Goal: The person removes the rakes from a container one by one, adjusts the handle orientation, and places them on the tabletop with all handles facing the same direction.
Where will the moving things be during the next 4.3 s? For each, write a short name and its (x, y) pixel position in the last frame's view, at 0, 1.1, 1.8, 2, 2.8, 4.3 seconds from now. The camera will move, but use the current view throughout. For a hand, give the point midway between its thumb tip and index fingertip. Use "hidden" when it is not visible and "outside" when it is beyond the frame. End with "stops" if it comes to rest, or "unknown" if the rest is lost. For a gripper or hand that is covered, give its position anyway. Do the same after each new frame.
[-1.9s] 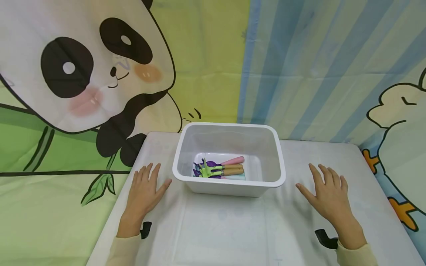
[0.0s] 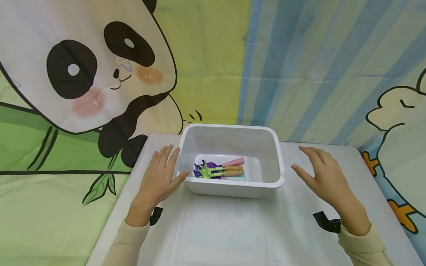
left hand: (181, 161) (196, 164) (199, 167) (199, 167) unknown
right hand: (297, 160) (269, 145) (242, 139) (235, 139) (219, 151) (223, 173)

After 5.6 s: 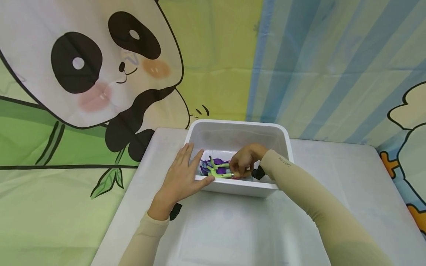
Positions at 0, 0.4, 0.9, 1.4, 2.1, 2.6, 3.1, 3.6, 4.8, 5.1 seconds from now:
green rake with wooden handle: (230, 174) (231, 173) (232, 168) (235, 161) (245, 152) (251, 148) (260, 147) (278, 141) (312, 143) (314, 147)
right hand: (237, 176) (235, 176) (237, 171) (241, 165) (250, 157) (255, 154) (264, 153) (281, 148) (313, 149) (315, 152)

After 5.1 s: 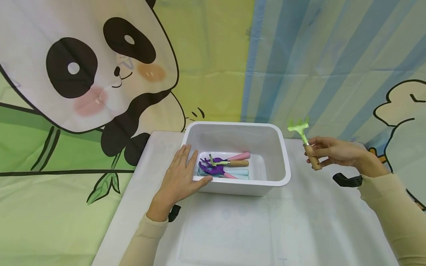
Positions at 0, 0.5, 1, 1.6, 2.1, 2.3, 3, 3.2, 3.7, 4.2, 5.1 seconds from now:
green rake with wooden handle: (306, 144) (305, 149) (302, 156) (299, 159) (298, 159) (298, 159) (296, 160) stops
right hand: (307, 149) (305, 154) (302, 161) (298, 164) (298, 165) (298, 166) (297, 165) (297, 165) (299, 166) (300, 166) (303, 155)

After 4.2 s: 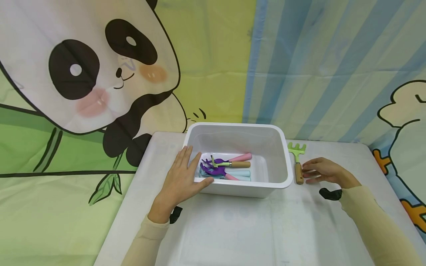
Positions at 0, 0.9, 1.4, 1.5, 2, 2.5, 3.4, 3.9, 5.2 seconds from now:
right hand: (302, 168) (306, 156) (306, 151) (306, 149) (304, 144) (295, 134) (256, 133) (244, 136) (226, 143)

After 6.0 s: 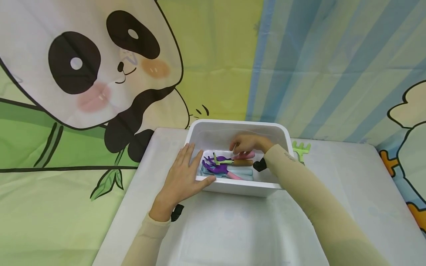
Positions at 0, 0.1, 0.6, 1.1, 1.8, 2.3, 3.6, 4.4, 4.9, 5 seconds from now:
green rake with wooden handle: (234, 163) (234, 163) (233, 163) (235, 166) (236, 167) (236, 166) (234, 161) (242, 154) (252, 149) (254, 147)
right hand: (231, 153) (232, 155) (233, 161) (232, 167) (235, 169) (235, 169) (232, 163) (239, 157) (249, 151) (252, 150)

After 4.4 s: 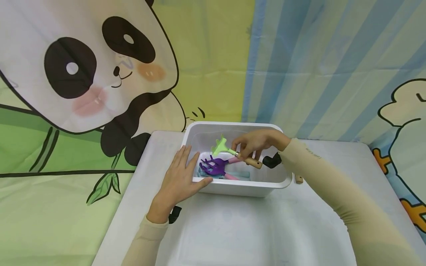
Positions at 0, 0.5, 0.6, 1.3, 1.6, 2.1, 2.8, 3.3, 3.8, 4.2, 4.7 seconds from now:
green rake with wooden handle: (238, 154) (246, 148) (248, 147) (266, 144) (275, 142) (291, 143) (312, 145) (322, 150) (325, 155) (324, 158) (321, 161)
right hand: (235, 158) (245, 151) (247, 150) (265, 146) (274, 144) (289, 145) (311, 147) (321, 151) (324, 156) (322, 159) (319, 163)

